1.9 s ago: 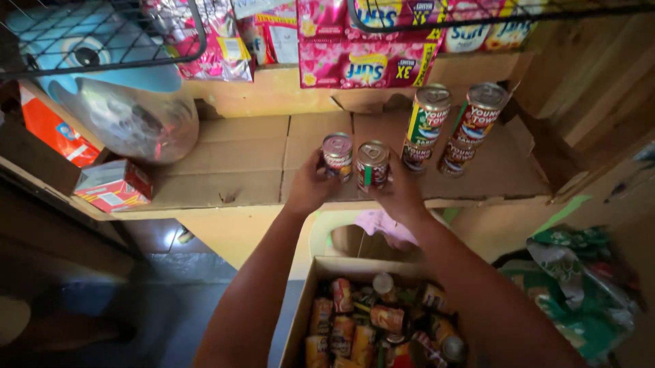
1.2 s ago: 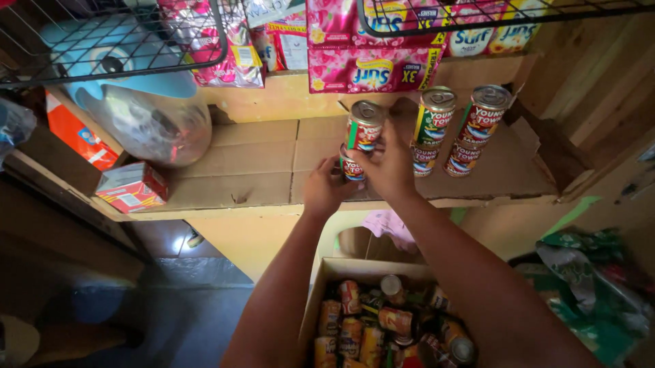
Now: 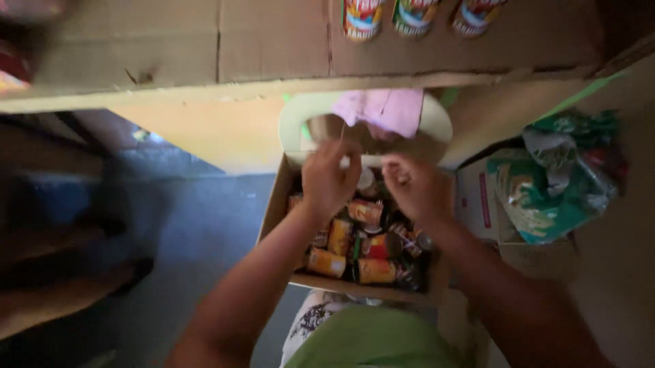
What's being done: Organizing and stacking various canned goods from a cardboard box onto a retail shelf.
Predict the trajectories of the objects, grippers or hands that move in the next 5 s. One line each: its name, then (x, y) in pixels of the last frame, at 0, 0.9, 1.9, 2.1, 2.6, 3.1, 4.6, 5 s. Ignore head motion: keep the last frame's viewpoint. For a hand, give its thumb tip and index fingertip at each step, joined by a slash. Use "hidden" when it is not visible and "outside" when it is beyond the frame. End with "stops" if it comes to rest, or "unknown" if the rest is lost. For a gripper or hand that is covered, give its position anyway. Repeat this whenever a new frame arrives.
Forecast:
green sardine can: hidden hidden (411, 209) (409, 216) (416, 216) (403, 189) (284, 60) (294, 46)
green sardine can: hidden hidden hidden hidden hidden (358, 208) (239, 51) (247, 45)
orange-labelled can: (365, 213) (363, 228) (376, 246) (376, 246) (376, 246) (376, 246) hidden hidden
left hand: (355, 159)/(355, 156) (348, 185)/(350, 179) (368, 209)/(362, 204) (372, 210)/(367, 201) (365, 219)/(363, 199) (345, 196)/(355, 188) (254, 54)/outside (249, 48)/outside
right hand: (386, 170)/(386, 161) (388, 256)/(384, 228) (398, 214)/(400, 207) (397, 222)/(398, 214) (406, 217)/(404, 212) (408, 191)/(402, 183) (270, 93)/(284, 21) (282, 76)/(299, 11)

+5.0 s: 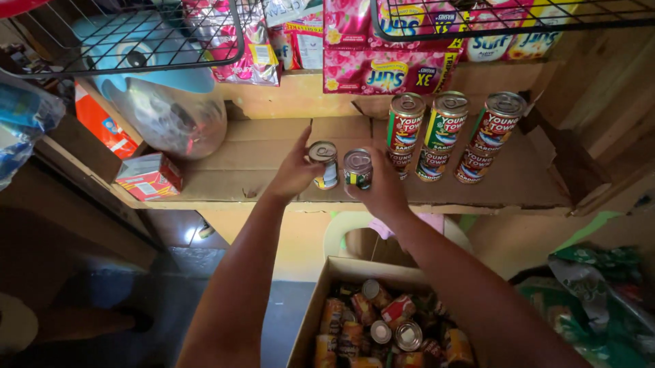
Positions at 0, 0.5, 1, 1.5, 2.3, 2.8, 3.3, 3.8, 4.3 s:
green sardine can: (357, 170) (356, 175) (331, 142) (325, 147) hidden hidden hidden hidden hidden
green sardine can: (323, 166) (324, 166) (327, 175) (327, 182) (513, 241) hidden outside outside outside
left hand: (325, 168)/(312, 130) (331, 185)/(322, 157) (336, 190)/(320, 166) (340, 198)/(319, 177) (508, 263)/(447, 156) outside outside outside outside
right hand: (346, 187)/(364, 150) (351, 195)/(360, 169) (325, 162)/(344, 134) (323, 173)/(334, 144) (513, 176)/(590, 48) unknown

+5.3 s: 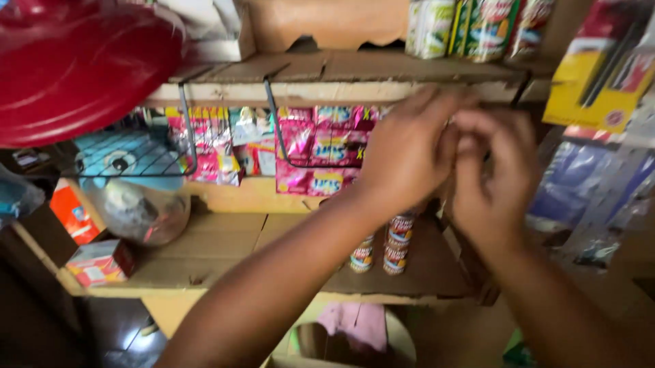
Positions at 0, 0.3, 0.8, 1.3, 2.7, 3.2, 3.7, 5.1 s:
red sardine can: (328, 259) (328, 259) (328, 259) (327, 257) (409, 134) (403, 2) (395, 21) (377, 33)
red sardine can: (327, 223) (327, 223) (327, 223) (323, 224) outside outside outside outside
stack of two red sardine cans: (398, 243) (398, 243) (398, 243) (390, 240) (501, 68) outside outside outside
left hand: (454, 127)/(474, 95) (351, 231)/(351, 215) (334, 259)/(305, 234) (336, 249)/(311, 230) (436, 89)/(385, 91) outside outside outside/(367, 1)
right hand: (470, 137)/(464, 124) (364, 243)/(368, 222) (376, 267)/(405, 253) (376, 251)/(395, 232) (498, 87)/(486, 79) outside (418, 3)/outside outside

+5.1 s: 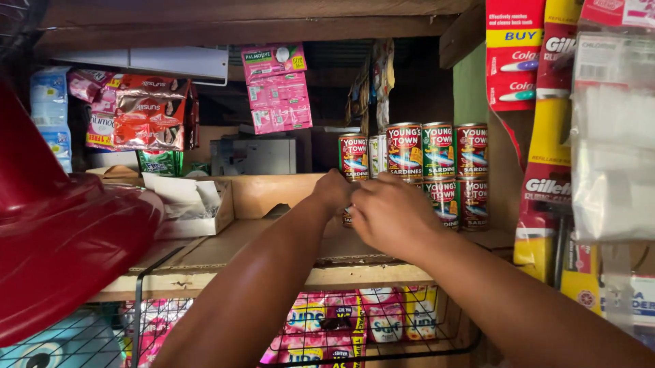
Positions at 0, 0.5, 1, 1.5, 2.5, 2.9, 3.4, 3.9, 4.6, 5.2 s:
red sardine can: (351, 208) (359, 189) (362, 190) (365, 185) (385, 210) hidden hidden hidden hidden hidden
red sardine can: (354, 157) (358, 155) (360, 153) (361, 152) (384, 171) (384, 171) (384, 171) (384, 171) hidden hidden
stack of two green sardine cans: outside outside outside outside outside outside outside outside (391, 191) (370, 169)
left hand: (365, 186)/(341, 184) (354, 194)/(351, 205) (353, 196)/(347, 198) (370, 201)/(364, 197) (375, 225)/(378, 217) outside outside outside (405, 246)/(367, 223) (372, 198)/(355, 195)
right hand: (353, 208)/(362, 205) (353, 231)/(352, 230) (345, 230)/(343, 234) (348, 231)/(349, 239) (375, 278)/(373, 265) outside outside outside (389, 197)/(426, 149) (378, 199)/(376, 182)

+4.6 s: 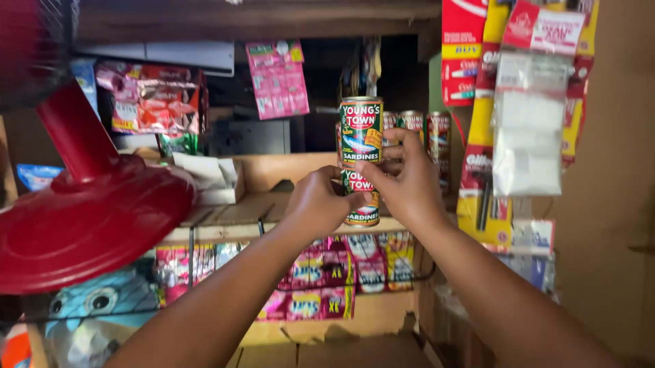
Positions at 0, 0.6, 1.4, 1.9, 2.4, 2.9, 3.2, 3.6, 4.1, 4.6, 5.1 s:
stack of two green sardine cans: (360, 163) (354, 150) (355, 148) (357, 146) (355, 181) hidden hidden hidden hidden hidden hidden
left hand: (370, 199)/(347, 186) (356, 173)/(343, 172) (362, 172)/(332, 155) (359, 174)/(336, 153) (356, 236)/(355, 224) outside outside outside outside outside outside
right hand: (359, 167)/(385, 135) (358, 173)/(358, 160) (348, 189)/(358, 177) (354, 185)/(359, 174) (366, 236)/(364, 216) outside outside outside outside outside outside

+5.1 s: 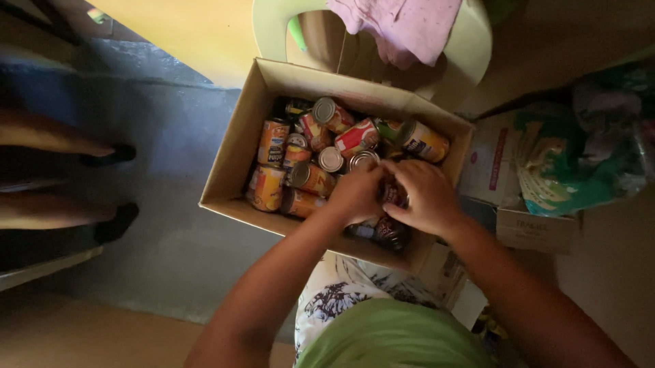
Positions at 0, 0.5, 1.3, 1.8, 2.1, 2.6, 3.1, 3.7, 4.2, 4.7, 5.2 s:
red sardine can: (394, 192) (396, 161) (402, 157) (416, 148) (406, 136) outside outside outside outside hidden hidden
red sardine can: hidden hidden hidden (368, 189) (338, 147) (326, 1) outside outside outside hidden hidden
left hand: (383, 211)/(386, 180) (375, 202)/(381, 192) (390, 237)/(389, 236) (354, 184)/(358, 164) (312, 124)/(341, 123) outside outside outside outside (361, 148)/(366, 123) (337, 201)/(341, 182)
right hand: (389, 207)/(387, 163) (385, 188)/(401, 149) (390, 184)/(408, 151) (401, 168)/(415, 136) (419, 147)/(405, 135) (394, 14)/outside outside outside outside (373, 128)/(376, 120) (352, 215)/(346, 182)

